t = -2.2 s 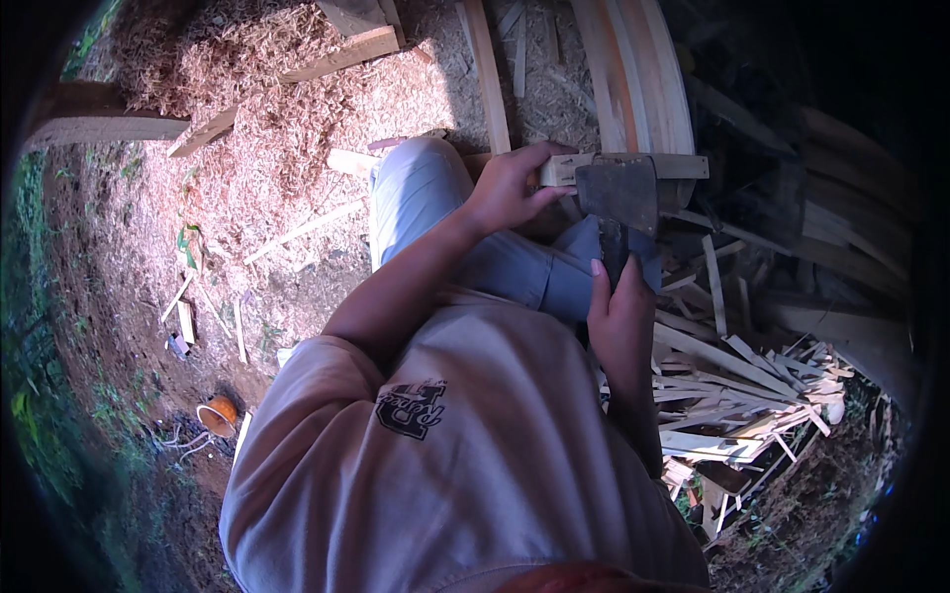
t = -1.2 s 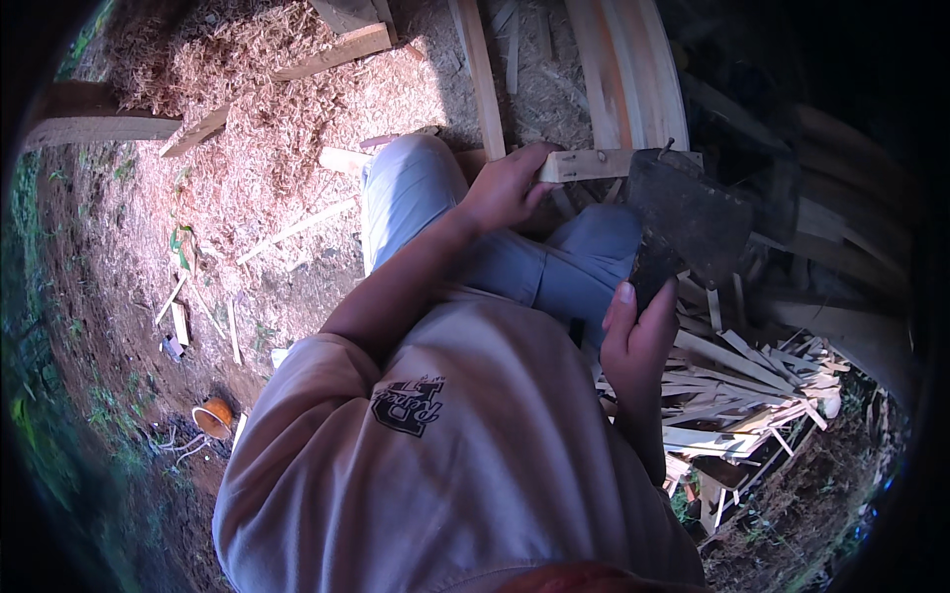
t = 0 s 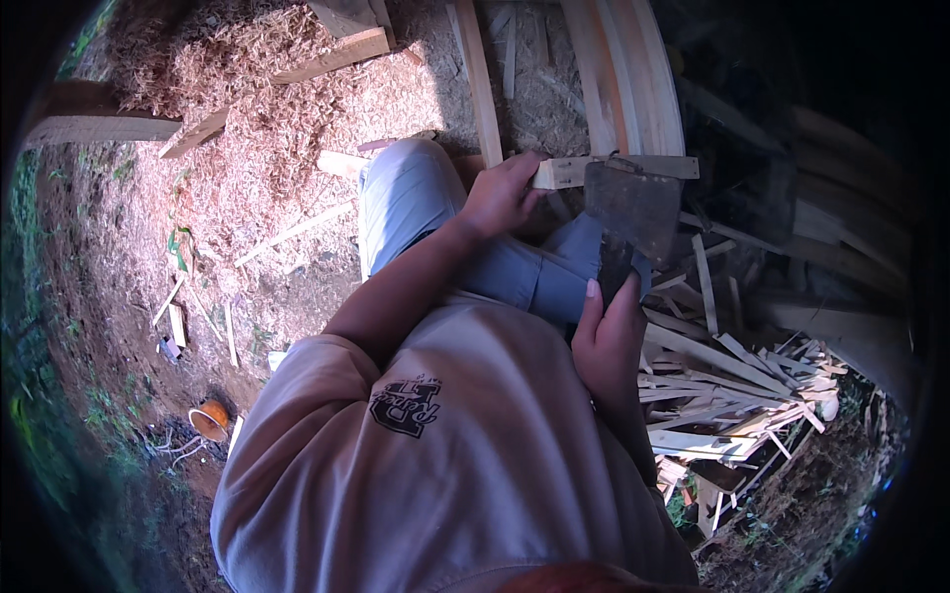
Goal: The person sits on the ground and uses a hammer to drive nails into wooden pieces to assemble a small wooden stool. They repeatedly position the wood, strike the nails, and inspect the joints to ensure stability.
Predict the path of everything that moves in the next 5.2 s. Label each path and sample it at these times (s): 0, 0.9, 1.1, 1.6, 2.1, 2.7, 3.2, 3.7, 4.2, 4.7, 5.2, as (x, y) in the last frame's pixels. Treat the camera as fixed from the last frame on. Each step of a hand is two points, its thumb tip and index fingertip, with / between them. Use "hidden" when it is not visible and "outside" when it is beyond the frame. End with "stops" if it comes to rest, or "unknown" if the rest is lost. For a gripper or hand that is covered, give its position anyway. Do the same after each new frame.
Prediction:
hatchet with dark handle: (623, 240) (628, 239) (591, 226) (630, 240) (638, 261) (672, 270) (583, 231) (618, 230) (676, 281) (596, 234) (638, 247)
right hand: (598, 286)/(615, 267) (595, 291)/(613, 269) (579, 281)/(598, 263) (605, 288)/(616, 275) (590, 285)/(604, 274) (603, 298)/(624, 278) (582, 285)/(601, 269) (597, 286)/(616, 271) (601, 290)/(622, 276) (591, 287)/(615, 264) (614, 292)/(637, 273)

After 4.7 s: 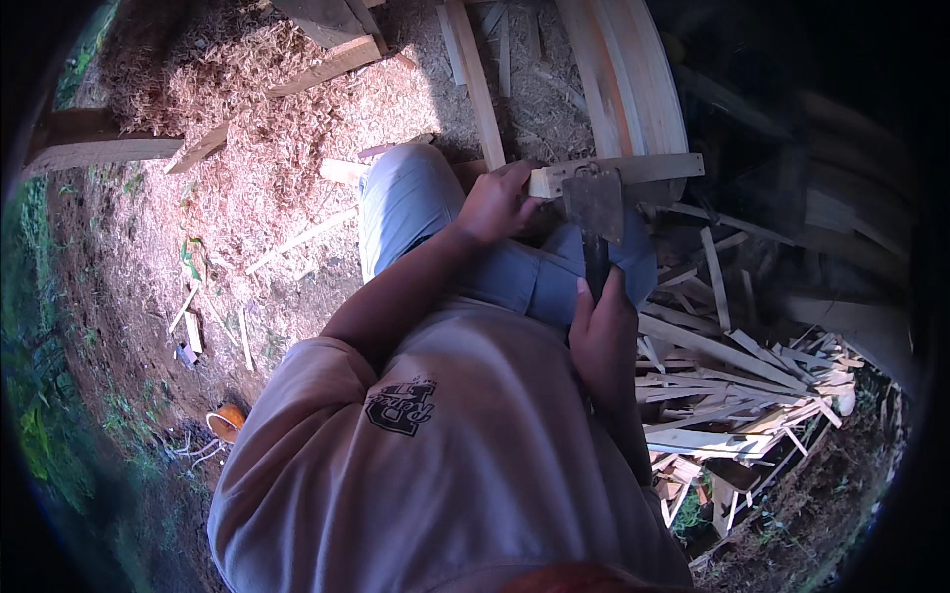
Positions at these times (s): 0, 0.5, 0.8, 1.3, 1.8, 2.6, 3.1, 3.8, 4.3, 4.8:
hatchet with dark handle: (594, 234) (636, 247) (596, 236) (584, 248) (604, 252) (624, 259) (719, 248) (612, 224) (621, 223) (645, 221)
right hand: (589, 289)/(615, 265) (611, 294)/(636, 274) (576, 279)/(594, 267) (553, 311)/(562, 297) (580, 314)/(588, 317) (578, 312)/(586, 315) (622, 317)/(626, 318) (592, 299)/(598, 303) (599, 302)/(605, 309) (611, 300)/(614, 310)

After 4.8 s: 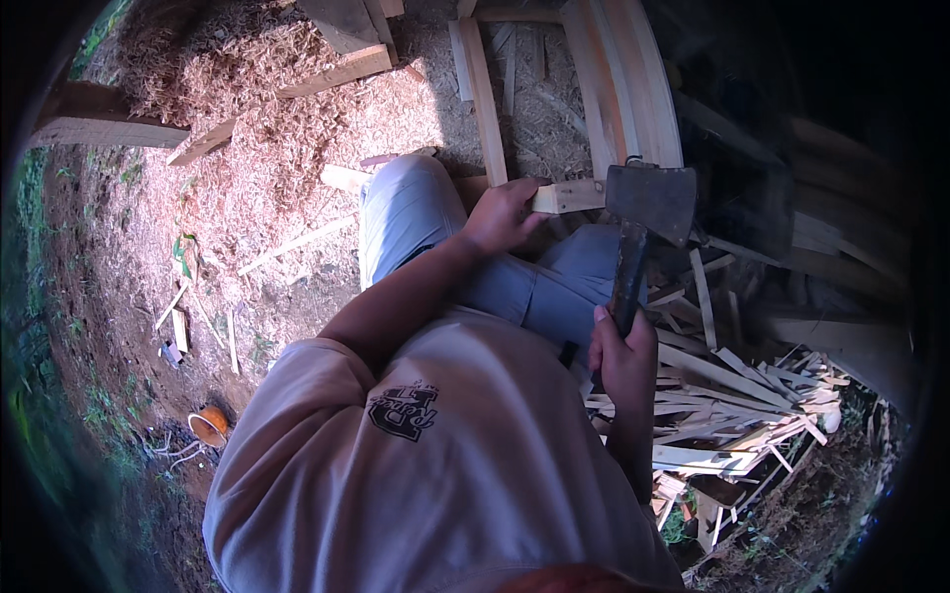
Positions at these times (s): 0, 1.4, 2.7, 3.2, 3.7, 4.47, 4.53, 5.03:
hatchet with dark handle: (637, 237) (621, 245) (618, 256) (609, 258) (603, 260) (588, 246) (599, 250) (647, 319)
wooden stool frame with slats: (561, 110) (556, 108) (562, 114) (558, 113) (565, 113) (580, 99) (582, 94) (583, 92)
right hand: (603, 312)/(606, 322) (594, 311)/(600, 317) (595, 309)/(596, 321) (598, 312)/(598, 323) (581, 308)/(583, 321) (563, 309)/(562, 322) (571, 314)/(568, 329) (618, 344)/(612, 351)

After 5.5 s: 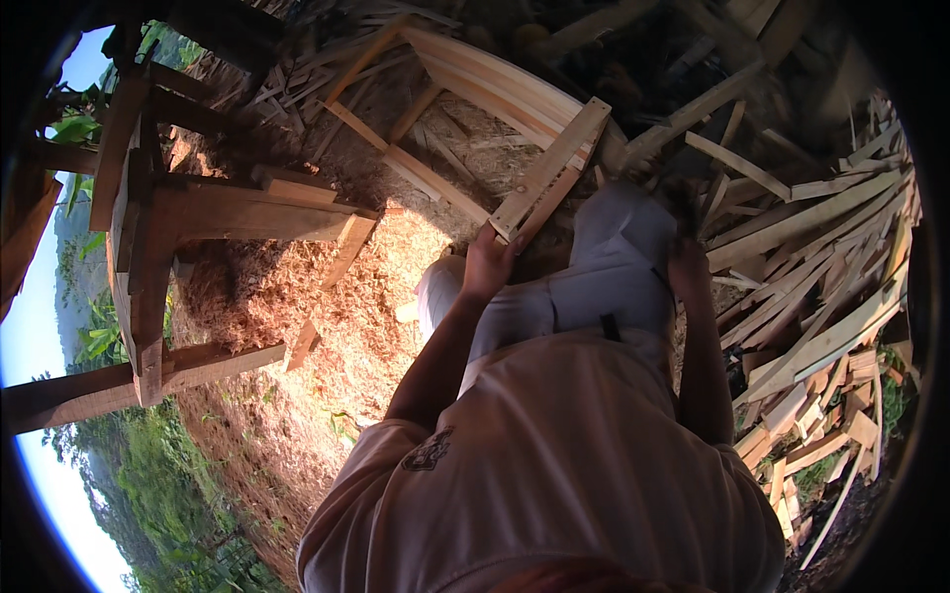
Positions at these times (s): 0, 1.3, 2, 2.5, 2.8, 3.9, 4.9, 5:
hatchet with dark handle: (683, 212) (715, 111) hidden hidden hidden hidden hidden hidden
wooden stool frame with slats: (472, 130) (475, 126) (468, 121) (449, 111) (458, 93) (453, 60) hidden hidden
left hand: (520, 240)/(509, 222) (514, 249)/(506, 232) (533, 231)/(515, 208) (506, 178)/(492, 144) (378, 216)/(359, 196) (402, 444)/(400, 439) (245, 570)/(358, 572) (191, 560)/outside
right hand: (668, 242)/(680, 242) (705, 146)/(713, 162) (538, 267)/(541, 230) (480, 196)/(487, 179) (452, 130)/(452, 135) outside unknown

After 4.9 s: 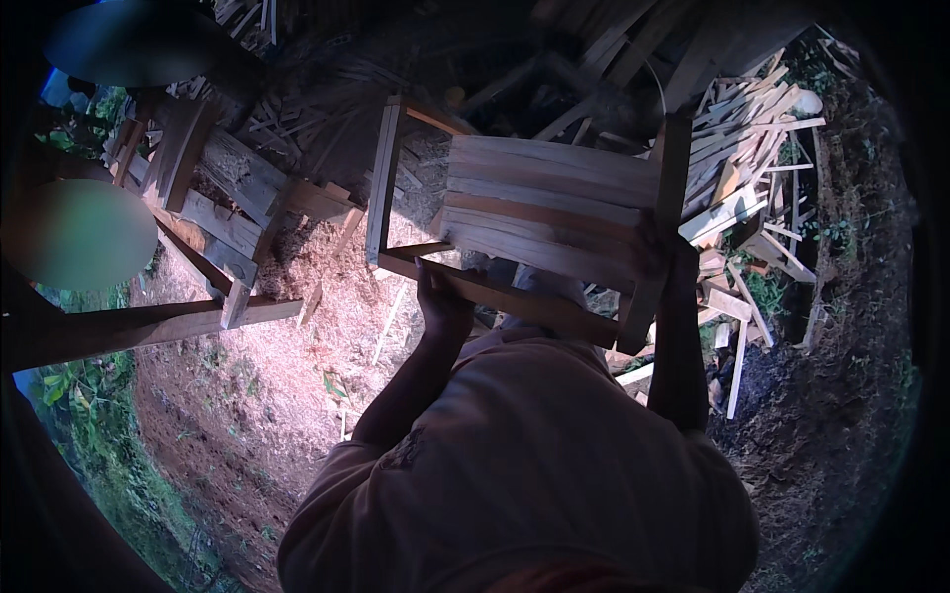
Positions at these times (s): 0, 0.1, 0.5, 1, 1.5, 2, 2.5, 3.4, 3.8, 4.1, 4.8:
wooden stool frame with slats: (527, 215) (530, 209) (510, 198) (470, 208) (478, 200) (477, 208) (492, 215) (506, 241) (495, 239) (470, 208) (437, 194)
left hand: (417, 261)/(448, 253) (409, 250)/(435, 253) (401, 211)/(404, 230) (380, 209)/(383, 226) (359, 173)/(366, 205) (373, 181)/(376, 195) (394, 186)/(399, 209) (460, 273)/(476, 263) (453, 258)/(440, 266) (424, 225)/(417, 232) (376, 184)/(375, 197)
right hand: (663, 225)/(644, 224) (676, 254)/(656, 252) (684, 269)/(666, 255) (652, 268)/(639, 254) (608, 192)/(604, 201) (582, 173)/(578, 180) (630, 201)/(627, 211) (503, 178)/(505, 181) (464, 192)/(463, 190) (431, 172)/(437, 168) (550, 153)/(550, 155)

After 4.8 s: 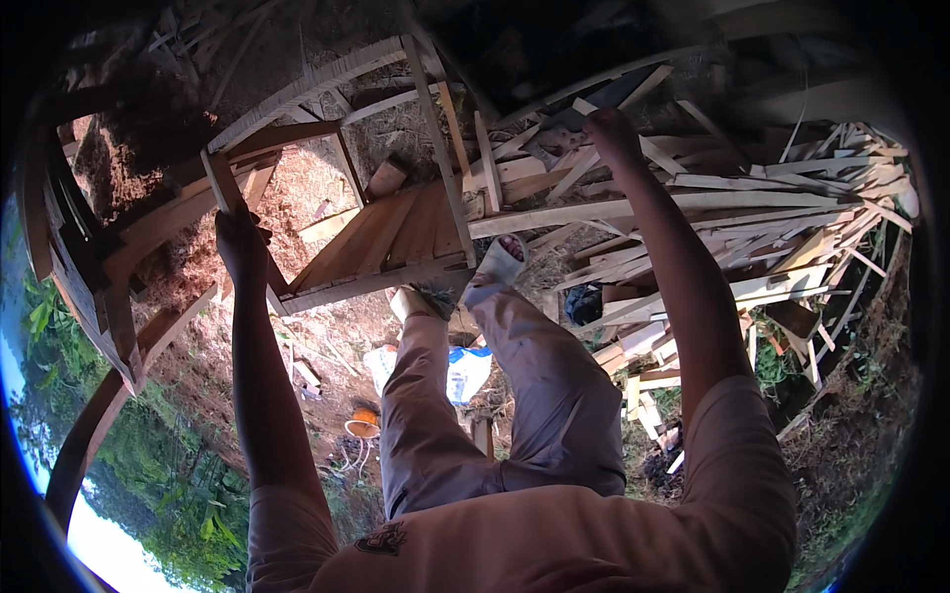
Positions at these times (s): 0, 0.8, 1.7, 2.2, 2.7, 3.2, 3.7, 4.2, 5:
hatchet with dark handle: hidden hidden (261, 53) (231, 124) (208, 111) (186, 124) (336, 183) (443, 206) (511, 244)
wooden stool frame with slats: (353, 190) (348, 193) (347, 168) (339, 181) (338, 182) (334, 180) (332, 236) (352, 244) (405, 280)
left hand: (240, 199)/(245, 215) (241, 188)/(245, 194) (267, 134)/(256, 125) (280, 138)/(267, 127) (278, 137)/(265, 131) (258, 139)/(255, 140) (288, 243)/(269, 238) (282, 253)/(274, 247) (314, 268)/(308, 259)
right hand: (584, 121)/(585, 123) (569, 82)/(574, 90) (263, 115)/(289, 91) (250, 192)/(268, 156) (247, 163)/(237, 112) (216, 172)/(216, 122) (356, 266)/(375, 237) (441, 277)/(453, 227) (502, 319)/(516, 285)

